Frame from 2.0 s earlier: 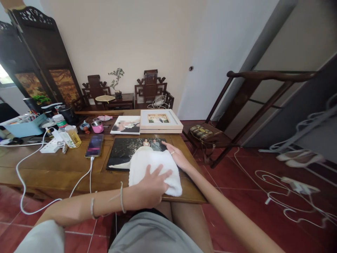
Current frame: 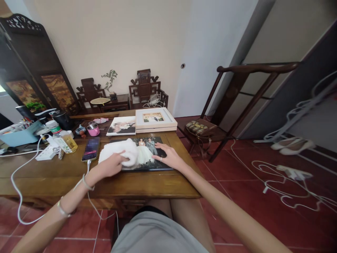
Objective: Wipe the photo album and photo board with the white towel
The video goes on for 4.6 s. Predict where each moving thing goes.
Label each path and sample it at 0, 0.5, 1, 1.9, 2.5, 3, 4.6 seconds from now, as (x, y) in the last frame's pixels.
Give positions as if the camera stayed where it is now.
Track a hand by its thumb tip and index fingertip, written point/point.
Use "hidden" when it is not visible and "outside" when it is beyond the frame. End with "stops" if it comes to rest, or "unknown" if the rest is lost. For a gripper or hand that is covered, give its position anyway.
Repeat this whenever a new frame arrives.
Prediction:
white towel: (118, 154) (114, 158) (113, 143) (115, 154) (121, 164) (116, 144) (117, 142)
left hand: (118, 164)/(131, 166) (114, 173)/(128, 170) (116, 152)/(126, 150) (116, 164)/(128, 166) (119, 178)/(134, 177) (114, 154)/(125, 153) (116, 151)/(126, 152)

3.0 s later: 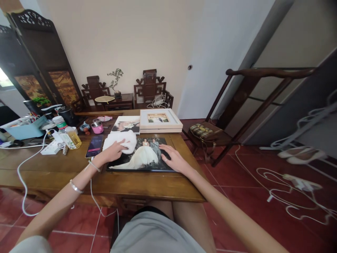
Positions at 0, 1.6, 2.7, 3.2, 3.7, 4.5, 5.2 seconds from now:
white towel: (120, 142) (121, 141) hidden hidden (136, 167) (142, 161) (148, 166)

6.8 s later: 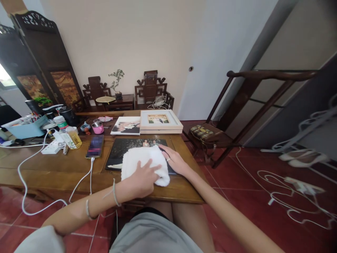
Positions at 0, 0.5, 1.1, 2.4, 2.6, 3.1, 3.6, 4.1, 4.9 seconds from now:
white towel: (145, 165) (133, 144) (139, 160) (136, 165) (135, 166) (128, 141) (128, 153) (123, 165) (116, 159)
left hand: (149, 181)/(159, 178) (138, 152)/(144, 151) (144, 170)/(152, 171) unknown
right hand: (163, 152)/(157, 147) (161, 154)/(157, 153) stops

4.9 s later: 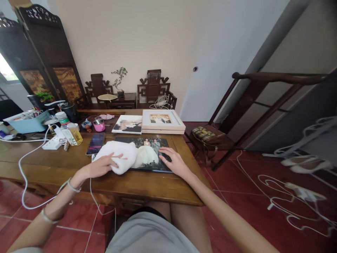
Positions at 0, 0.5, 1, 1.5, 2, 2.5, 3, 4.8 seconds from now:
white towel: (116, 157) (119, 137) (117, 163) (121, 139) (127, 150) (132, 163) (132, 141) (140, 164)
left hand: (112, 165)/(118, 169) (120, 143)/(125, 145) (113, 173)/(123, 179) (122, 148)/(131, 150) (126, 160)/(137, 164) (129, 173)/(146, 177) (134, 151)/(145, 152) (141, 176)/(152, 180)

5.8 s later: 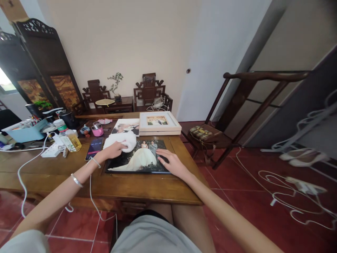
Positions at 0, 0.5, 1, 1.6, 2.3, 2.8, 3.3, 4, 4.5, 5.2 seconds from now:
white towel: (120, 143) (134, 158) (139, 161) (128, 142) (120, 140) (114, 166) (119, 144) (141, 154) (145, 173) (152, 143)
left hand: (120, 150)/(127, 152) (130, 169)/(142, 174) (138, 175)/(152, 176) (130, 151)/(140, 152) (121, 147)/(130, 147) (110, 179)/(123, 183) (121, 152)/(131, 151) (143, 166)/(156, 165) (146, 184)/(155, 188) (158, 147)/(160, 151)
right hand: (158, 158)/(153, 154) (158, 157)/(153, 154) (160, 159)/(152, 154) (159, 157)/(154, 154) (159, 158)/(154, 154) (158, 158)/(153, 155) (159, 158)/(154, 154) (168, 148)/(161, 146) (167, 149)/(160, 145) (158, 159)/(155, 154)

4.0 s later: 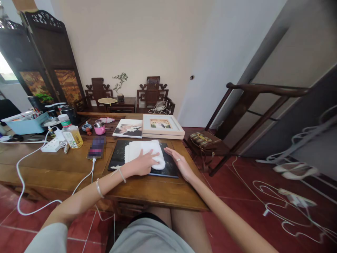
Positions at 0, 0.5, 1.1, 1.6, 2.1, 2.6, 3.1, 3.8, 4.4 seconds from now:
white towel: (144, 155) (149, 174) (156, 144) (152, 148) (147, 152) (142, 156) (119, 142) (139, 157) (122, 162)
left hand: (146, 167)/(159, 168) (150, 185)/(159, 190) (162, 150)/(164, 154) unknown
right hand: (172, 151)/(164, 148) (171, 152)/(164, 147) (162, 161)/(158, 156) stops

